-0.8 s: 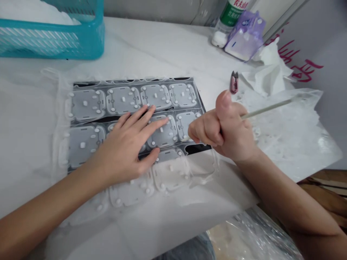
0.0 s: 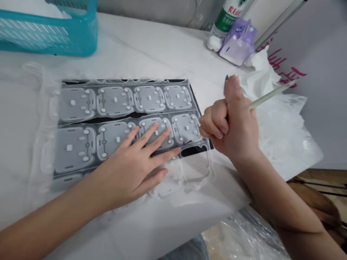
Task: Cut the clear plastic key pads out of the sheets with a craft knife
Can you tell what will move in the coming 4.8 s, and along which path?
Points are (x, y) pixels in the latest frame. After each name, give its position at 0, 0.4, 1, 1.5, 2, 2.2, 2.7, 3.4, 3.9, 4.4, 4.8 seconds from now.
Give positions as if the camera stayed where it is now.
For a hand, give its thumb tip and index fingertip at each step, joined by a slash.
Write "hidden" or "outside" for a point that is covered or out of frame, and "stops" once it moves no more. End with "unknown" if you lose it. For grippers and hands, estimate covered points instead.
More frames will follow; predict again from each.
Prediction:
pale green craft knife: (249, 108) (254, 110) (250, 129) (250, 117) (253, 116) (254, 121) (254, 115) (250, 134) (223, 131) (235, 131) (237, 138)
clear plastic key pad sheet: (125, 140) (125, 140) (125, 140) (125, 140) (125, 140) (125, 140) (125, 140) (125, 140) (131, 135) (130, 121) (129, 119)
left hand: (164, 169)/(181, 149) (164, 168)/(181, 149) (164, 168)/(181, 149) (164, 168)/(180, 150) (164, 168)/(180, 150) (164, 169)/(180, 151) (164, 169)/(180, 150) (164, 168)/(179, 144) (145, 133)/(152, 114) (155, 132)/(159, 104) (162, 161)/(170, 119)
right hand: (243, 64)/(233, 132) (234, 71)/(234, 136) (224, 92)/(231, 152) (216, 93)/(235, 142) (230, 90)/(238, 144) (218, 99)/(238, 144) (225, 94)/(239, 142) (202, 120)/(234, 150) unknown

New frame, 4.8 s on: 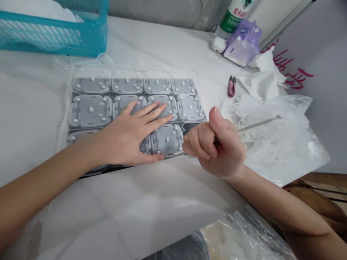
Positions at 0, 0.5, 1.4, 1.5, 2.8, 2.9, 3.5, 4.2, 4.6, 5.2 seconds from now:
pale green craft knife: (237, 131) (240, 156) (243, 127) (241, 123) (249, 131) (242, 116) (249, 130) (247, 132) (248, 145) (237, 147)
left hand: (165, 157)/(173, 116) (165, 156)/(173, 117) (164, 157)/(173, 119) (164, 160)/(176, 124) (166, 160)/(178, 126) (166, 159)/(177, 126) unknown
right hand: (211, 109)/(218, 156) (210, 141)/(214, 180) (208, 103)/(224, 153) (212, 99)/(225, 150) (209, 110)/(231, 151) (214, 98)/(227, 144) (216, 109)/(233, 153) (214, 115)/(229, 158) (202, 137)/(232, 162) (206, 128)/(217, 168)

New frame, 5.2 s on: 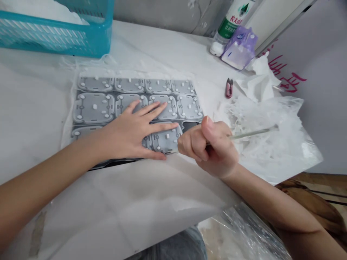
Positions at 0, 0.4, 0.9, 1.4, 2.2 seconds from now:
pale green craft knife: (232, 138) (233, 147) (237, 148) (221, 131) (223, 144)
right hand: (204, 120)/(213, 159) (211, 114)/(208, 164) (216, 114)/(209, 166) (182, 136)/(189, 152) (171, 142)/(190, 157)

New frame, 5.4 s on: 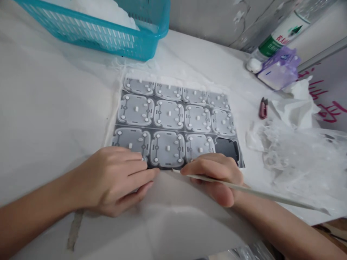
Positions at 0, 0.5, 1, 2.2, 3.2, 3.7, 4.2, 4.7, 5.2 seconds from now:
pale green craft knife: (243, 189) (237, 200) (256, 176) (259, 174) (255, 175) (252, 183) (260, 198) (263, 185) (256, 198)
right hand: (228, 210)/(184, 179) (203, 228)/(181, 183) (211, 194)/(202, 182) (221, 191)/(202, 181) (229, 189)/(193, 177) (218, 204)/(190, 180) (212, 224)/(203, 184) (222, 208)/(203, 181) (201, 218)/(189, 182)

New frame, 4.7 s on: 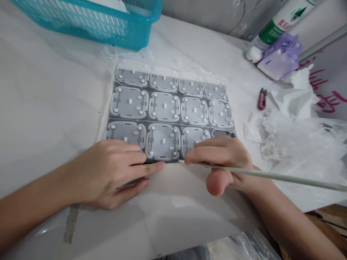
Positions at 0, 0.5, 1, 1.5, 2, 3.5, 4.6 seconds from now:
pale green craft knife: (258, 173) (250, 187) (262, 190) (240, 182) (260, 160) (256, 166) (260, 187)
right hand: (214, 198)/(199, 173) (194, 209)/(184, 175) (212, 210)/(200, 175) (193, 208)/(180, 174) (198, 174)/(205, 170) (201, 174)/(196, 171) (202, 200)/(201, 177)

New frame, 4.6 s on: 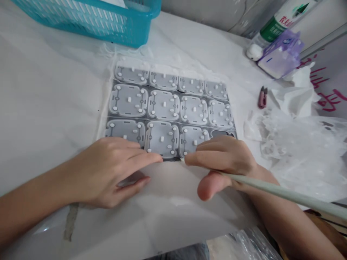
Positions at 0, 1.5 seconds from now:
pale green craft knife: (260, 185) (205, 173)
left hand: (147, 174)/(160, 163) (139, 163)/(146, 135)
right hand: (201, 198)/(201, 175) (162, 177)/(158, 173)

